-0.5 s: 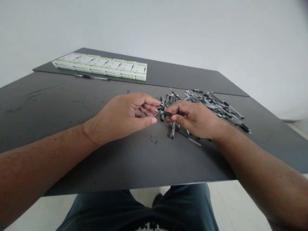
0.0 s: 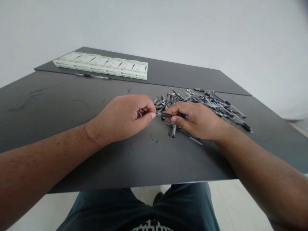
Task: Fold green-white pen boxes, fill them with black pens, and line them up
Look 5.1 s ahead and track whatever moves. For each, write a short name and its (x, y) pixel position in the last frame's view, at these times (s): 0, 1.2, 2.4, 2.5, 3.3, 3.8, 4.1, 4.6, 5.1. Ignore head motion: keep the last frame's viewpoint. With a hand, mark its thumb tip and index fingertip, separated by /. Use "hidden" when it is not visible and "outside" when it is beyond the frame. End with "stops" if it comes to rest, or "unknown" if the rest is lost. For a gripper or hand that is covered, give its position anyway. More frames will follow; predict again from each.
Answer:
right hand: (172, 118)/(164, 118) (174, 121)/(170, 118) (173, 119)/(170, 118) (173, 118)/(171, 121) (173, 118)/(171, 121) (173, 119)/(169, 118) (173, 118)/(170, 120) (173, 120)/(170, 119) (173, 119)/(171, 121)

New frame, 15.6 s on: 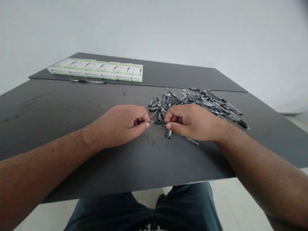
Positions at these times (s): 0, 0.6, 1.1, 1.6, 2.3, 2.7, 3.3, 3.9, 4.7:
clear pen barrel with black grip: (163, 123) (163, 123) (163, 123) (163, 123) (163, 123) (165, 118) (175, 93) stops
thin black ink refill: (153, 123) (152, 122) (153, 123) (153, 122) (153, 122) (153, 117) (167, 86) stops
left hand: (146, 123)/(144, 126) (146, 123)/(145, 126) (146, 124)/(145, 126) (146, 124)/(145, 126) (146, 124)/(145, 126) (145, 123)/(148, 117) (148, 104)/(149, 105) (156, 103)/(156, 107) (154, 104)/(154, 109)
right hand: (167, 125)/(168, 127) (167, 127)/(169, 127) (166, 125)/(170, 129) (166, 127)/(169, 128) (166, 127)/(169, 128) (168, 119)/(171, 124) (177, 96)/(178, 103) stops

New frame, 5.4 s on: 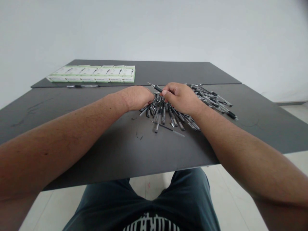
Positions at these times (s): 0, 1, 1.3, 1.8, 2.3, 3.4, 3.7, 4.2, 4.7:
clear pen barrel with black grip: (159, 90) (158, 94) (156, 96) (154, 103) (153, 106) (151, 110) stops
thin black ink refill: (151, 84) (150, 89) (147, 92) (144, 101) (143, 104) hidden hidden hidden hidden
small pen tip cone: hidden (135, 100) (132, 100) (133, 101) (135, 103) (140, 109) stops
left hand: (146, 103)/(146, 107) (136, 104)/(135, 101) (134, 103)/(130, 102) (133, 103)/(129, 102) (135, 106)/(131, 104) (138, 110)/(136, 109) (138, 111)/(136, 109) (138, 112)/(136, 109) (139, 113)/(138, 107)
right hand: (162, 93)/(163, 98) (160, 96)/(162, 102) (157, 99)/(161, 104) (155, 105)/(158, 109) (156, 108)/(157, 110) (155, 112)/(154, 114) (155, 112)/(153, 114) stops

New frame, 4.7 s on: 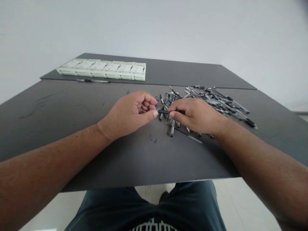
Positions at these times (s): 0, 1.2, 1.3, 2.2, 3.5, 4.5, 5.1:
left hand: (156, 114)/(154, 107) (153, 114)/(152, 116) (153, 114)/(152, 116) stops

